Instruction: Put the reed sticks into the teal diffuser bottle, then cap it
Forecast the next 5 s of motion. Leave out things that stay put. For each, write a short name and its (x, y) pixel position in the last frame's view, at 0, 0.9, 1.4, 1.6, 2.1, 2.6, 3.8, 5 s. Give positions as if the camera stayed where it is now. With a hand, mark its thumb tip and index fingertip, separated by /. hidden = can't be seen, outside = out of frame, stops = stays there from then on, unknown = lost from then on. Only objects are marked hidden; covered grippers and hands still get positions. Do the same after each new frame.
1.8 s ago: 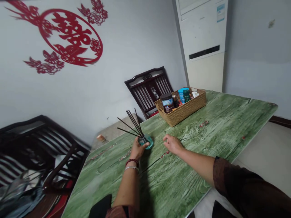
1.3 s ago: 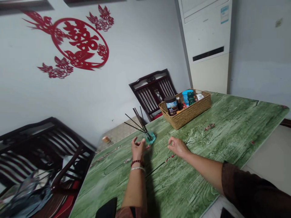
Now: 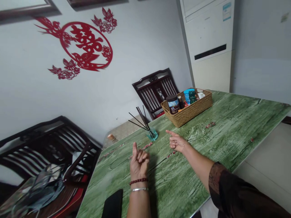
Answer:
teal glass diffuser bottle: (153, 135) (161, 148) (165, 152) (167, 153) (167, 152) (166, 153) (162, 157) (162, 156)
silver ring bottle cap: hidden (142, 167) (142, 167) (142, 167) (142, 164) (141, 162) (158, 153) (158, 152)
bunch of dark reed sticks: (143, 121) (152, 129) (158, 130) (165, 112) (190, 134) (193, 137) stops
left hand: (139, 148)/(136, 143) (165, 147)/(161, 140) (172, 156)/(162, 145) (171, 157)/(160, 145) (145, 161)/(143, 155) (146, 161)/(145, 156) (161, 156)/(158, 147) (159, 156)/(153, 143)
right hand: (169, 139)/(166, 132) (155, 149)/(158, 131) (154, 138)/(154, 145) (158, 125)/(158, 132) (192, 137)/(194, 133) (173, 164)/(166, 146) (163, 166)/(162, 150) (164, 165)/(162, 150)

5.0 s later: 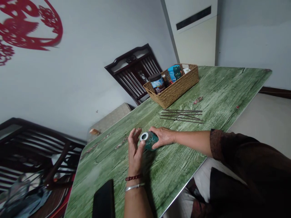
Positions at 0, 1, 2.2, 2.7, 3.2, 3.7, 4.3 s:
teal glass diffuser bottle: (150, 140) (144, 136) (141, 140) (141, 140) (147, 142) (156, 139) (155, 142)
silver ring bottle cap: (145, 137) (137, 133) (137, 133) (137, 133) (140, 137) (150, 137) (150, 138)
left hand: (145, 140)/(136, 129) (126, 149)/(123, 148) (134, 154)/(129, 167) (129, 145)/(121, 144) (144, 137)/(140, 130) (151, 141)/(150, 130) (135, 142)/(139, 128)
right hand: (153, 149)/(149, 134) (145, 147)/(145, 131) (153, 134)/(166, 133) (153, 135)/(164, 136) (154, 149)/(150, 130) (155, 152)/(150, 133) (155, 154)/(150, 135)

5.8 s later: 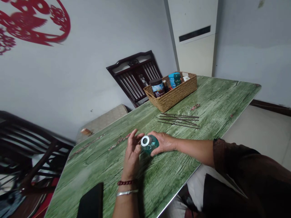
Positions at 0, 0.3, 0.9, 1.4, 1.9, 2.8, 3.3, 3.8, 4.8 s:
silver ring bottle cap: (145, 142) (138, 140) (127, 153) stops
dark reed stick: hidden hidden hidden hidden hidden (137, 123) (119, 134) stops
dark reed stick: hidden hidden hidden hidden hidden hidden hidden (177, 117) (155, 103)
left hand: (141, 145)/(138, 131) (142, 142)/(136, 133) (130, 154)/(126, 146) (135, 144)/(130, 136) (156, 151)/(148, 135) (156, 150)/(149, 136) (154, 147)/(146, 135) stops
right hand: (151, 157)/(147, 137) (150, 157)/(147, 137) (151, 157)/(146, 136) (157, 128)/(158, 124) (174, 123)/(174, 124) (137, 121)/(142, 117) (170, 114)/(170, 115) (174, 123)/(174, 122) (151, 108)/(153, 106)

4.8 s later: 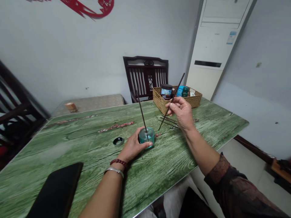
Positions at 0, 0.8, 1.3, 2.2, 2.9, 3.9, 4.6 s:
dark reed stick: (171, 102) (144, 112) (144, 112) (144, 112) hidden hidden hidden
dark reed stick: hidden hidden (176, 124) (170, 101) (145, 111) hidden hidden
dark reed stick: hidden hidden hidden hidden hidden (176, 124) (162, 98)
right hand: (170, 104)/(170, 103) (164, 114)/(164, 114) (175, 126)/(175, 126) (169, 104)/(170, 104) (154, 113)/(155, 114) (177, 125)/(176, 125) (158, 105)/(160, 105)

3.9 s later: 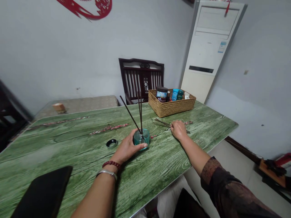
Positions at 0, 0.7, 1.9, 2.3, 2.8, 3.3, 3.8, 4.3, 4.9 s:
dark reed stick: (171, 127) (158, 101) (132, 116) hidden hidden hidden hidden hidden hidden
dark reed stick: hidden hidden (169, 127) (167, 127) (165, 100) (144, 113) hidden hidden hidden
dark reed stick: hidden hidden hidden (163, 130) (163, 130) (163, 130) (170, 130) (171, 118) (154, 100)
right hand: (172, 127)/(171, 127) (154, 107)/(156, 107) (171, 129)/(171, 129) (170, 127)/(168, 127) (161, 106)/(163, 105) (143, 117)/(145, 116) (172, 129)/(171, 129) (171, 118)/(170, 117) (151, 106)/(155, 106)

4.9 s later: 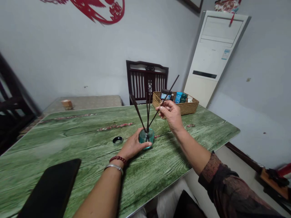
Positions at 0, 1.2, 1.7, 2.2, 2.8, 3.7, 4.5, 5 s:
teal glass diffuser bottle: (147, 137) (145, 135) (138, 121) (140, 118) (140, 118) (141, 119) (152, 137) (152, 137)
bunch of dark reed sticks: hidden (142, 113) (136, 100) (138, 98) (138, 98) (138, 98) (162, 109) (179, 104)
left hand: (150, 144)/(148, 130) (149, 139)/(144, 128) (142, 123)/(136, 115) (131, 119)/(125, 114) (135, 130)/(130, 118) (146, 118)/(138, 112) (143, 132)/(141, 124) (118, 126)/(117, 124)
right hand: (159, 106)/(161, 106) (157, 128)/(156, 128) (157, 128)/(155, 128) (158, 126)/(157, 123) (156, 123)/(153, 113) (154, 120)/(153, 117) (155, 110)/(150, 117) (174, 105)/(172, 111)

